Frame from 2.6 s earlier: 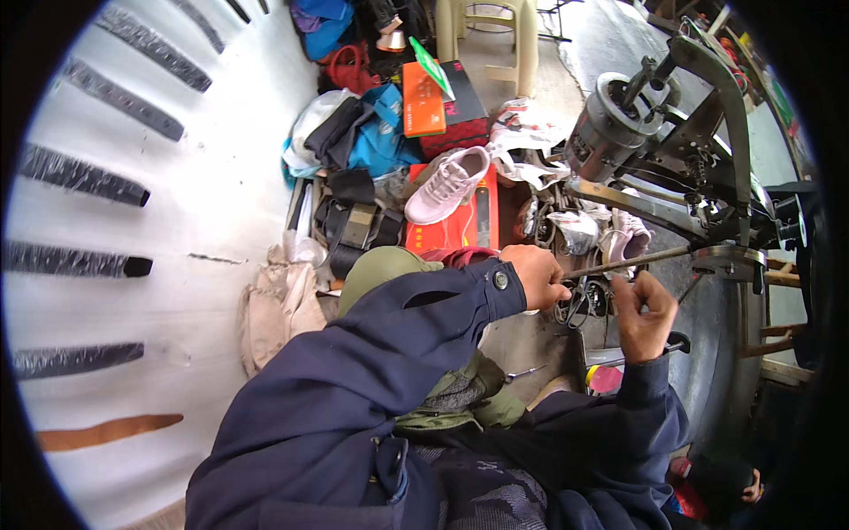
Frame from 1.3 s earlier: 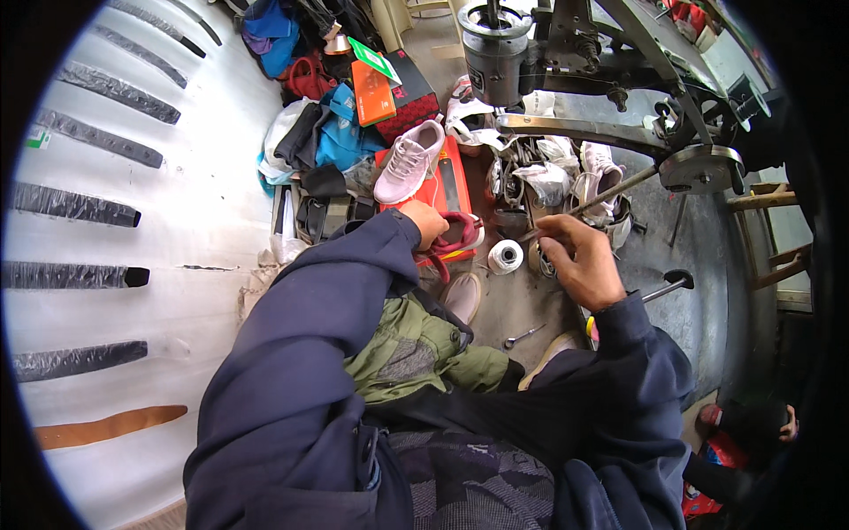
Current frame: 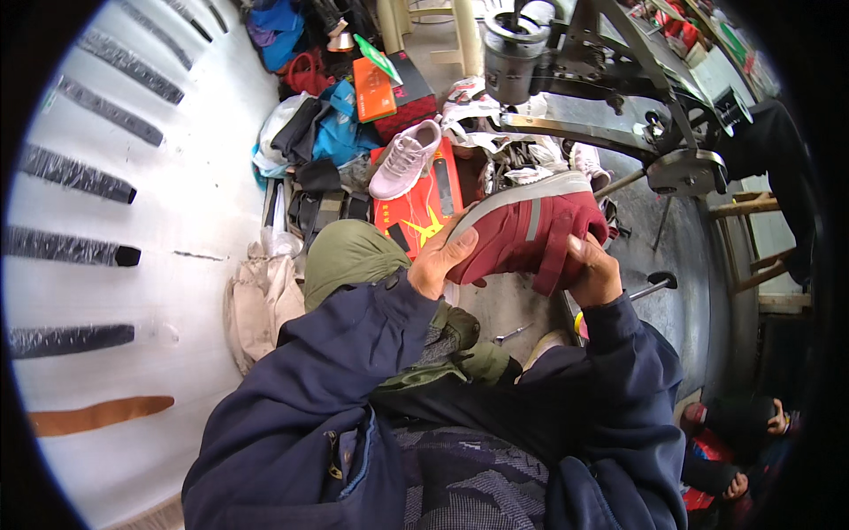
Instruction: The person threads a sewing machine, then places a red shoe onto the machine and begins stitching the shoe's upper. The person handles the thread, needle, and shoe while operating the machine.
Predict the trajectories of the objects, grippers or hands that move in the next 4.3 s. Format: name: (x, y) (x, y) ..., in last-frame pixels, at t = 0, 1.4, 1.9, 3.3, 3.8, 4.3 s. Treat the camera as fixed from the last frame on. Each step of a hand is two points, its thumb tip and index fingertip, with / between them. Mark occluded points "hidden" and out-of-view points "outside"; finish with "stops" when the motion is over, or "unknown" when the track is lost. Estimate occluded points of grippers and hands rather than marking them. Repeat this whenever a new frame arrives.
red shoe with grey sole: (527, 235) (470, 138) (493, 144) (523, 137) (531, 144) (506, 131)
left hand: (469, 225)/(488, 210) (447, 167)/(446, 153) (461, 141)/(478, 141) (498, 130)/(501, 116) (496, 128)/(501, 116) (501, 127)/(495, 106)
right hand: (568, 235)/(553, 227) (509, 143)/(509, 144) (538, 131)/(538, 148) (587, 116)/(600, 116) (620, 120)/(613, 118) (615, 175)/(608, 180)

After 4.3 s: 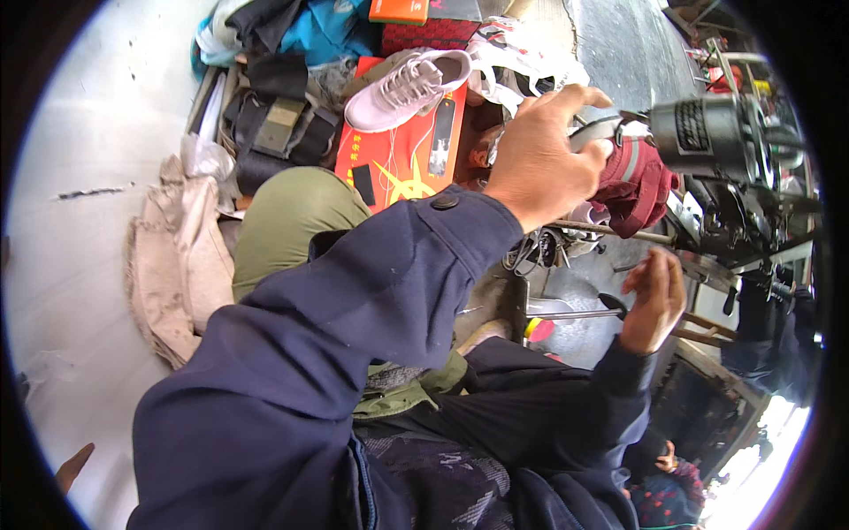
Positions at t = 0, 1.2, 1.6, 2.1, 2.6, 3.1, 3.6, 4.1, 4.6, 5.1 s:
red shoe with grey sole: (624, 172) (631, 150) (640, 172) (629, 161) (626, 161) (625, 164) (626, 156) stops
left hand: (600, 143)/(601, 109) (603, 186)/(611, 169) (618, 188)/(629, 167) (610, 184)/(616, 169) (612, 193)/(620, 176) (595, 158)/(598, 147) (590, 144)/(594, 127) (594, 146)/(597, 129) stops
right hand: (665, 254)/(652, 248) (641, 172)/(628, 161) (621, 192)/(615, 181) (623, 197)/(627, 200) (633, 190)/(620, 206) (668, 193)/(639, 214) (677, 200)/(649, 207) stops

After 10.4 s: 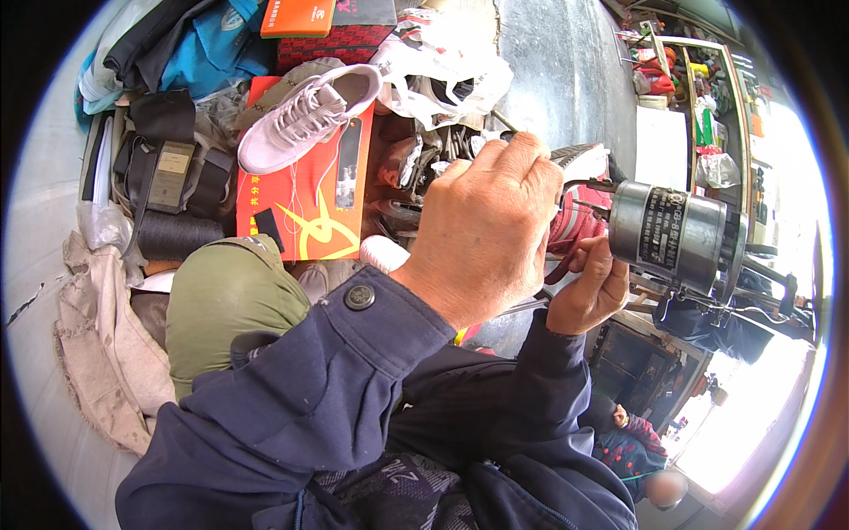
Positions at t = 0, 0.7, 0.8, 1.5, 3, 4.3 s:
red shoe with grey sole: (577, 216) (578, 216) (578, 216) (567, 218) (538, 227) (533, 225)
left hand: (539, 207)/(547, 193) (545, 207)/(553, 191) (546, 206)/(554, 192) (545, 205)/(555, 185) (510, 196)/(505, 197) (522, 191)/(515, 156)
right hand: (608, 241)/(582, 243) (589, 234)/(584, 220) (584, 233)/(582, 219) (561, 236)/(563, 230) (648, 286)/(641, 283) (622, 272)/(613, 274)

